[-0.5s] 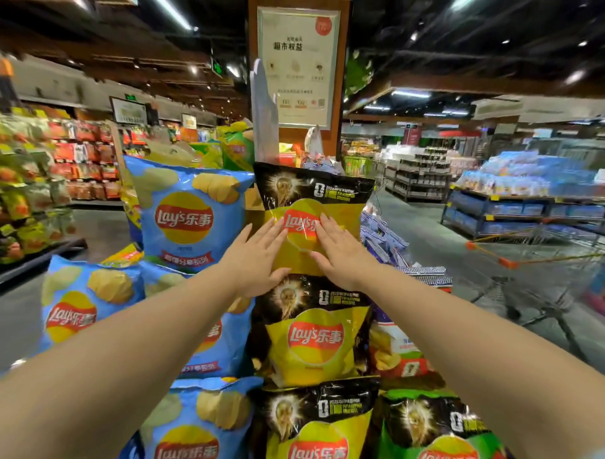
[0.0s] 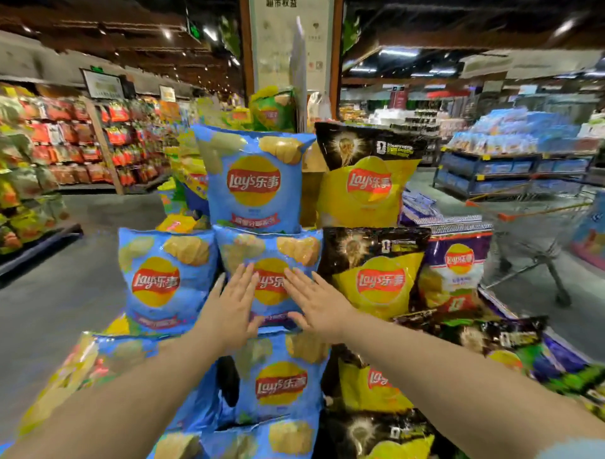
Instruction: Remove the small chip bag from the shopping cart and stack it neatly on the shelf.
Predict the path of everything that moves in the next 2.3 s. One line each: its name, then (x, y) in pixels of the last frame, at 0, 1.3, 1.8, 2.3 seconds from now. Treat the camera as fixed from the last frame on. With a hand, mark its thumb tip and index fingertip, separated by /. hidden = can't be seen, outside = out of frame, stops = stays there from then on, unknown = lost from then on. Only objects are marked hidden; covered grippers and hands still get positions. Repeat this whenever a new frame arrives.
left hand: (259, 320)/(245, 291) outside/(315, 424) outside/(362, 415) outside/(379, 413)
right hand: (286, 308)/(284, 274) (353, 457)/(375, 437) outside/(420, 428) (401, 426)/(423, 395)

